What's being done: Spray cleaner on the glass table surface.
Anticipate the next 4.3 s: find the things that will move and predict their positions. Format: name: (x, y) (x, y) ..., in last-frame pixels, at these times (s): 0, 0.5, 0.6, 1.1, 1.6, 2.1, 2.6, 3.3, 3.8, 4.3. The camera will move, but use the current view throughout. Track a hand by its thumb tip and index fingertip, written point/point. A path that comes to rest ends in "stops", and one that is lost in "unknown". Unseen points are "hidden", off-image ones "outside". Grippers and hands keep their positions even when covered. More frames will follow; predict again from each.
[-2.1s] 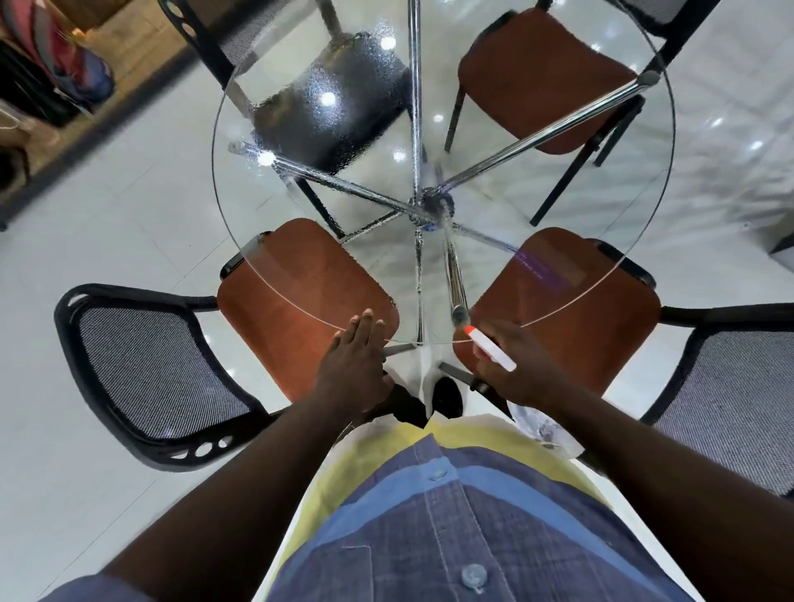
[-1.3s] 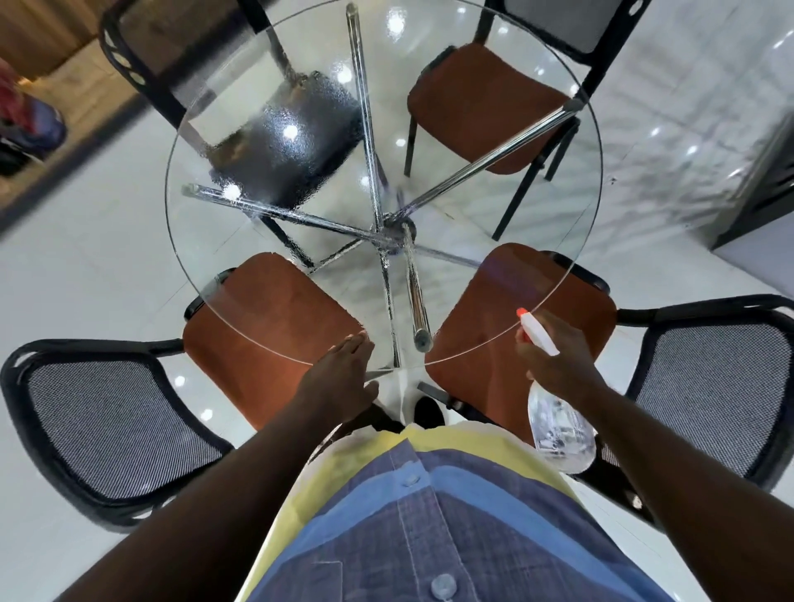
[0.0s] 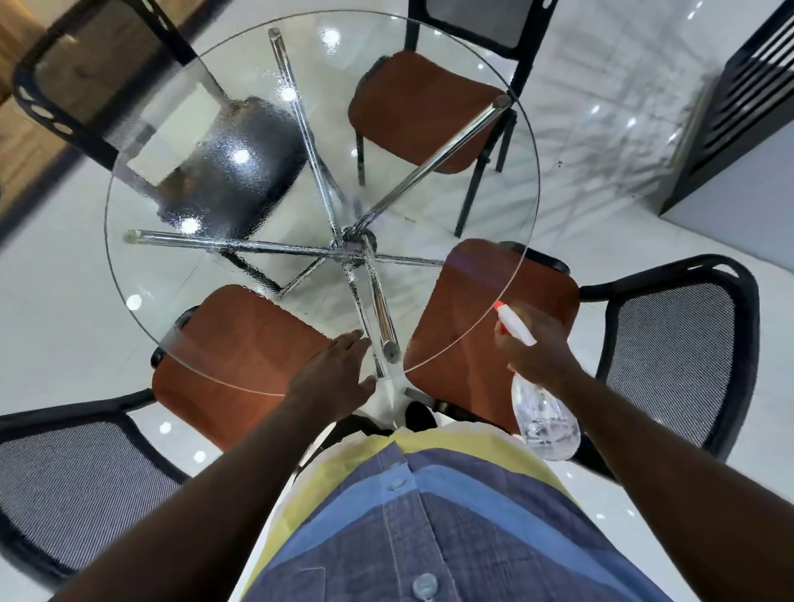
clear spray bottle with white and red trigger: (538, 395) (521, 413) (499, 405) (402, 384) (484, 459) outside outside outside outside outside
left hand: (373, 374)/(368, 335) (357, 374)/(354, 333) (347, 375)/(343, 334) (268, 380)/(268, 333) (339, 368)/(353, 318) outside outside outside outside outside
right hand: (499, 335)/(499, 332) (474, 356)/(475, 355) (454, 351)/(455, 347) (362, 328)/(362, 323) (488, 388)/(499, 379) outside outside outside outside outside

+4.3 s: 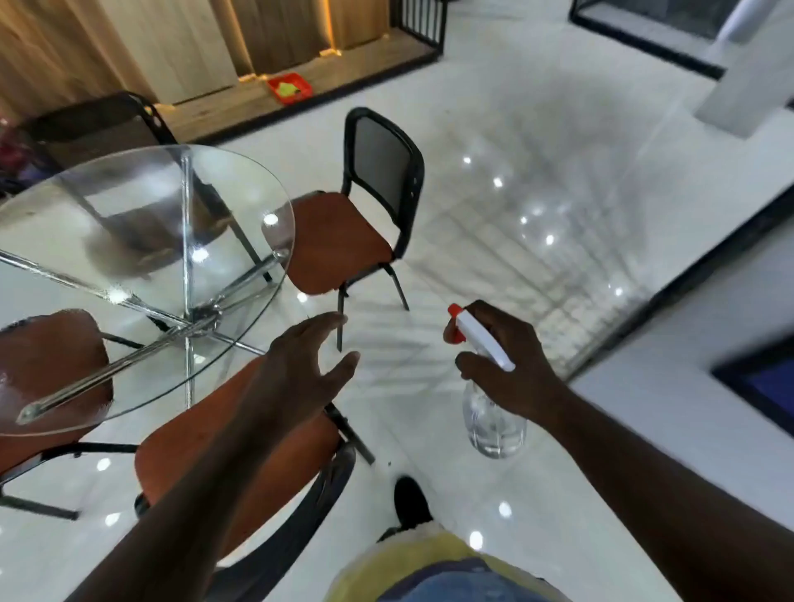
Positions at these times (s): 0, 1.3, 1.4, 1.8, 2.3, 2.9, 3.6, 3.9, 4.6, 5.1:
clear spray bottle with white and red trigger: (491, 392) (309, 233) (304, 230) (285, 249) (311, 226) (317, 195) (298, 191) (319, 179) (288, 160) (247, 157)
left hand: (353, 354)/(343, 315) (263, 310)/(238, 314) (270, 318)/(242, 321) (271, 331)/(234, 330) (278, 315)/(239, 326) (282, 283)/(260, 295) (275, 278)/(269, 294) (267, 258)/(258, 265) (234, 226)/(207, 233) (216, 237)/(184, 246)
right hand: (464, 355)/(452, 330) (276, 240)/(269, 239) (271, 240)/(265, 241) (252, 267)/(247, 265) (286, 244)/(281, 245) (284, 206)/(282, 206) (266, 198)/(264, 199) (282, 184)/(282, 188) (252, 159)/(244, 157) (202, 150)/(202, 155)

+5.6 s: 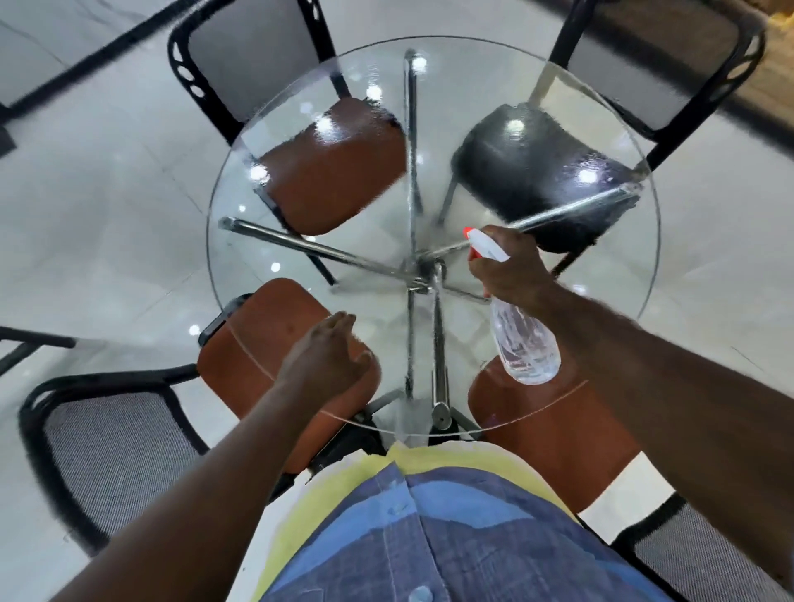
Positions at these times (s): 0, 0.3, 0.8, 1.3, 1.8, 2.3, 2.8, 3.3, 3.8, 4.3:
clear spray bottle with white and red trigger: (516, 320) (436, 316) (366, 348) (335, 367) (371, 404) (477, 339) (572, 371) (601, 459) (461, 535) (407, 561)
left hand: (365, 352)/(348, 313) (317, 361)/(299, 319) (269, 352)/(258, 312) (244, 352)/(237, 314) (262, 357)/(255, 316) (332, 314)/(325, 266) (392, 330)/(383, 279) (415, 366)/(410, 315) (305, 422)/(304, 366) (303, 438)/(314, 377)
right hand: (468, 259)/(467, 258) (392, 261)/(388, 256) (318, 297)/(322, 290) (295, 316)/(302, 310) (341, 353)/(342, 352) (438, 263)/(445, 269) (557, 292)/(555, 282) (583, 376)/(596, 356) (420, 461)/(425, 457) (408, 482)/(412, 480)

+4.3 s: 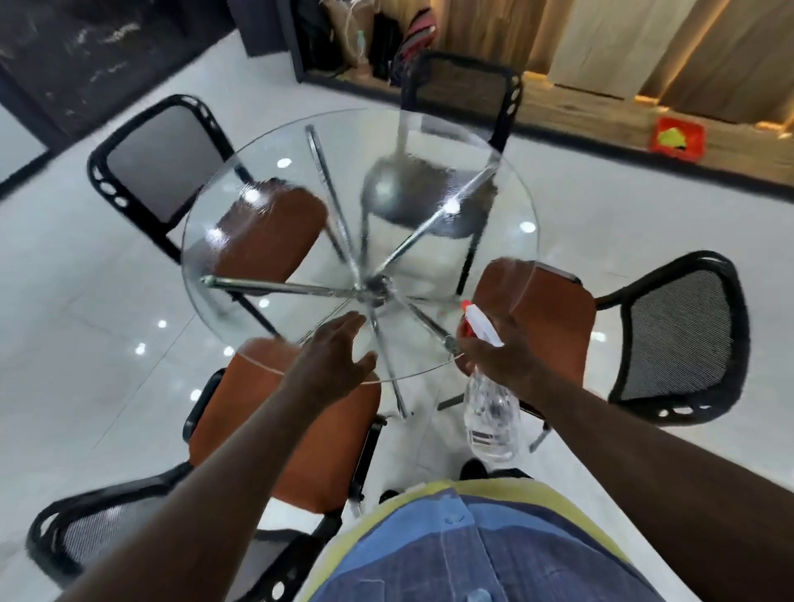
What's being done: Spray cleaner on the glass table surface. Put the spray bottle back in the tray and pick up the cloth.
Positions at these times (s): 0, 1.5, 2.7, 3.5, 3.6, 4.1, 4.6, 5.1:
clear spray bottle with white and red trigger: (489, 392) outside outside outside outside outside (723, 91) (702, 109)
left hand: (375, 354)/(361, 314) outside outside outside outside (784, 22)/(766, 25) (725, 76)/(711, 81) (706, 96)/(695, 98)
right hand: (462, 343)/(465, 337) outside outside outside outside outside (732, 84)/(735, 85) (710, 100)/(711, 101)

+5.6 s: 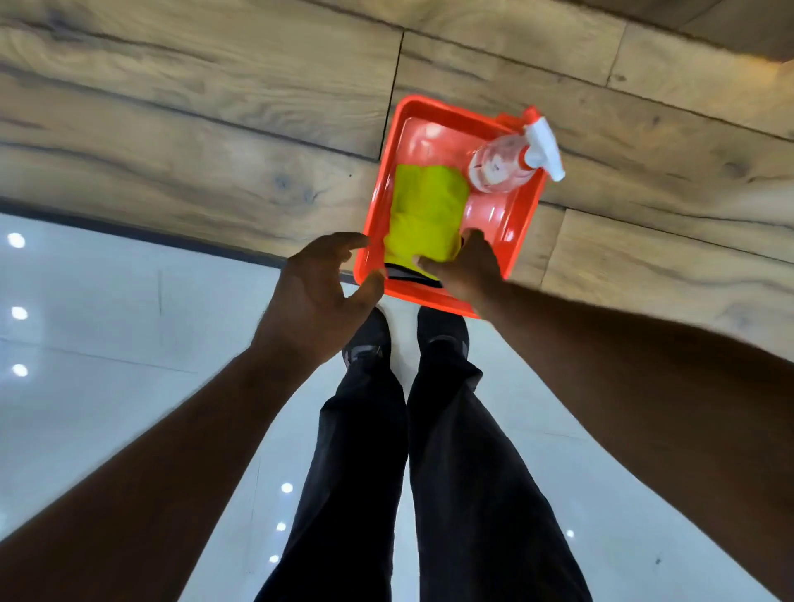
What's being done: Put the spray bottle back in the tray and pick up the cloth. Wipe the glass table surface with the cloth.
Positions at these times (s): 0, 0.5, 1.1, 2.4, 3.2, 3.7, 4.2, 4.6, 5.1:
yellow cloth with black trim: (426, 221) (419, 245) hidden hidden hidden hidden hidden outside outside
left hand: (380, 275)/(366, 240) (323, 304)/(306, 288) unknown
right hand: (415, 255)/(464, 236) (420, 245)/(423, 221) unknown

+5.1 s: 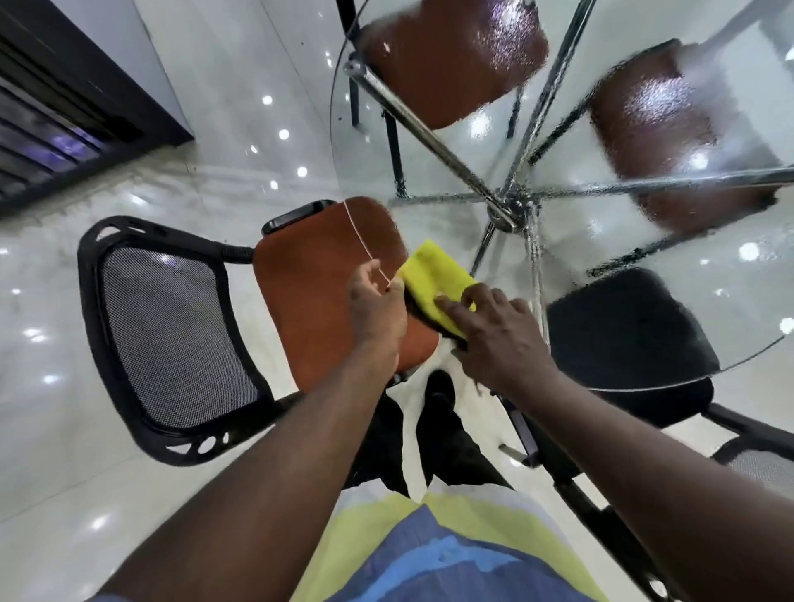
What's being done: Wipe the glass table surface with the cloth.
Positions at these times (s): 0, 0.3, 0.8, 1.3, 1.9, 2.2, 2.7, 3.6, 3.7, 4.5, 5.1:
yellow cloth with black trim: (449, 294) (446, 297) (440, 286) (412, 213) (418, 240) (489, 201) (474, 202) (538, 238) (537, 273) (512, 270) (517, 302)
left hand: (400, 284)/(385, 267) (390, 294)/(379, 282) (363, 262)/(373, 263) (336, 224)/(352, 243) (366, 239)/(353, 232) (399, 242)/(361, 212) (407, 203)/(398, 167) (440, 218)/(440, 186) (441, 218)/(441, 186) stops
right hand: (456, 346)/(448, 297) (422, 326)/(410, 281) (413, 303)/(392, 269) (384, 223)/(371, 185) (386, 257)/(372, 224) (466, 212)/(461, 171) (443, 210)/(435, 173) (502, 242)/(518, 201) (503, 273)/(517, 231) (485, 262)/(494, 218) (492, 294)/(499, 252)

